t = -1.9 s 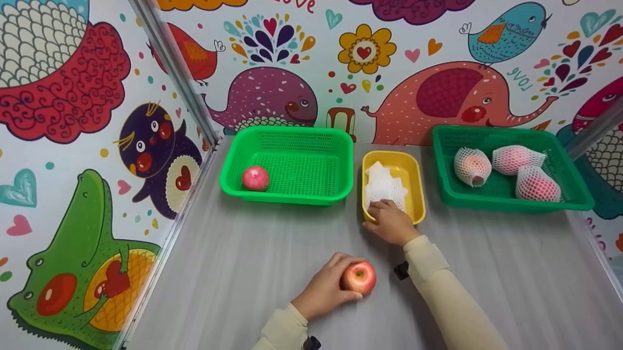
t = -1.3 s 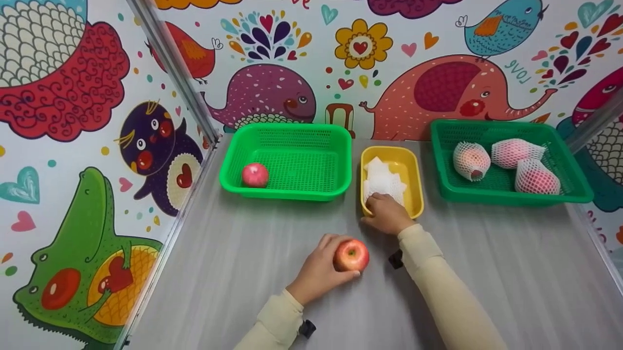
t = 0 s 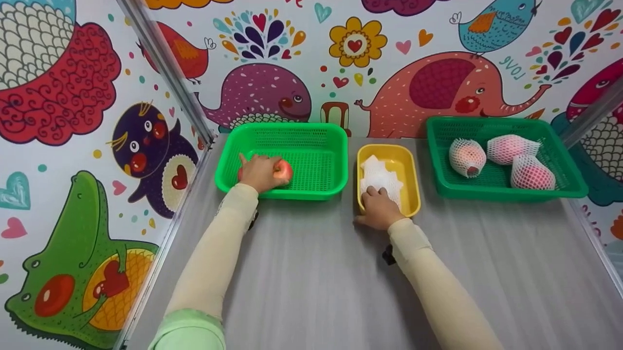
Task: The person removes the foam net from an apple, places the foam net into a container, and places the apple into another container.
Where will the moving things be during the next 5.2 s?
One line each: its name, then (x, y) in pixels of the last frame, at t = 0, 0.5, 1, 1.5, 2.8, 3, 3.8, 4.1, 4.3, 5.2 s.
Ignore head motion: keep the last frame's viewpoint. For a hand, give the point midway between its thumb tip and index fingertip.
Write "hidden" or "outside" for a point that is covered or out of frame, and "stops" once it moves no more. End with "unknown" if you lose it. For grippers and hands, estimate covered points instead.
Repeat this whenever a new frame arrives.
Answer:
left hand: (285, 175) (283, 179) (286, 171) (278, 212) (284, 249) (283, 249) (282, 249) (283, 250) (282, 250) (289, 253)
right hand: (358, 217) (358, 217) (356, 217) (362, 218) (469, 170) (468, 170) (473, 169) (478, 170) (480, 171) (473, 174)

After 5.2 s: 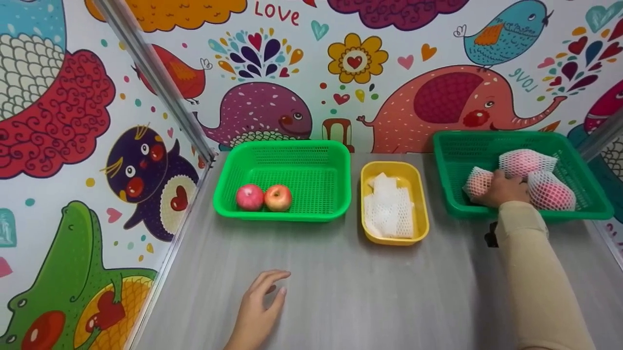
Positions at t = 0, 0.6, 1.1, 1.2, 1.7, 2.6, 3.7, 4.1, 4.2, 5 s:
red-yellow apple: (481, 184) (485, 178) (502, 169) (501, 171) (477, 189) (414, 236) (356, 301) (356, 301) stops
white foam net: (478, 184) (483, 177) (499, 168) (498, 170) (474, 188) (411, 234) (355, 301) (356, 300) (357, 301) (360, 305)
left hand: (288, 283) (287, 285) (289, 289) (289, 289) (292, 290) (298, 293) (335, 304) (342, 303) (342, 303) (351, 303)
right hand: (485, 192) (490, 185) (501, 173) (501, 175) (475, 194) (409, 239) (356, 303) (358, 303) (359, 303) (363, 302)

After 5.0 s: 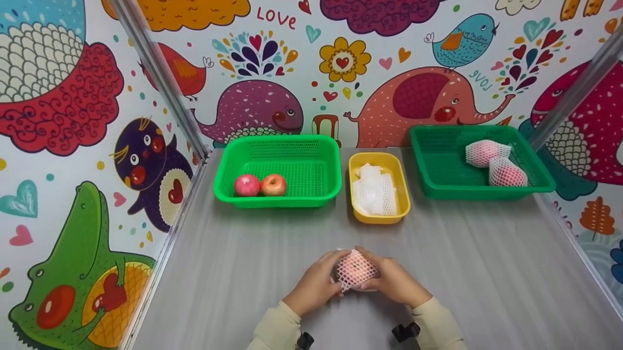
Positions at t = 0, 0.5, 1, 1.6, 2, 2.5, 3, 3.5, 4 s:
white foam net: (355, 269) (358, 270) (358, 269) (360, 267) (363, 268) (365, 267) (365, 267) (372, 263) (391, 226)
right hand: (357, 271) (358, 271) (360, 269) (368, 267) (373, 265) (375, 263) (372, 263) (382, 258) (406, 225)

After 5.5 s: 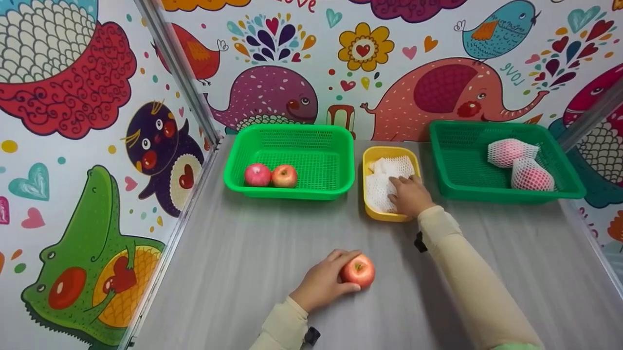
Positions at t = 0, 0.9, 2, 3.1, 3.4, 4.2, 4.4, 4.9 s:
red-yellow apple: (358, 271) (359, 271) (361, 269) (314, 169) (312, 170) (312, 177) stops
left hand: (361, 274) (361, 274) (363, 275) (317, 173) (314, 174) (313, 179) (313, 179) (316, 173)

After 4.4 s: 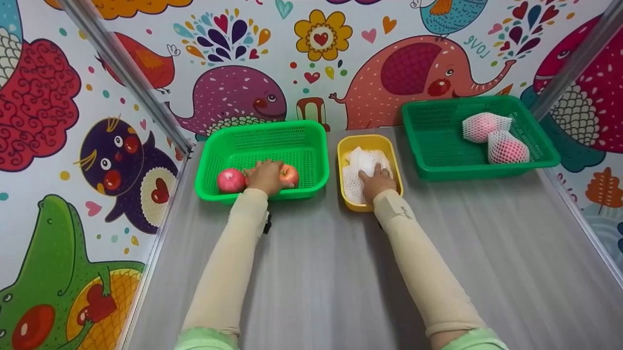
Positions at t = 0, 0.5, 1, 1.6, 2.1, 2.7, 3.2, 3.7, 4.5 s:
left hand: (288, 178) (290, 172) (296, 217) (290, 249) (290, 257) (287, 266) stops
right hand: (364, 183) (363, 184) (363, 184) (363, 185) (365, 181) (407, 155) (492, 145) (517, 142) (504, 149)

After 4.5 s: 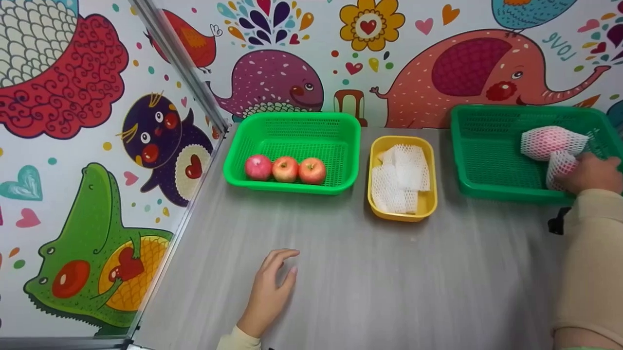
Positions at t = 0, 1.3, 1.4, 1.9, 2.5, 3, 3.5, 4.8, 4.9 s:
pinkish-red apple: (566, 172) (585, 175) (587, 176) (523, 212) (408, 262) (385, 269) (371, 270) (354, 277) (353, 277)
white foam net: (563, 169) (584, 172) (586, 172) (522, 208) (407, 258) (384, 265) (371, 271) (364, 278) (364, 278)
left hand: (297, 264) (296, 272) (298, 272) (312, 274) (333, 284) (347, 290) (358, 290) (353, 276) (353, 276)

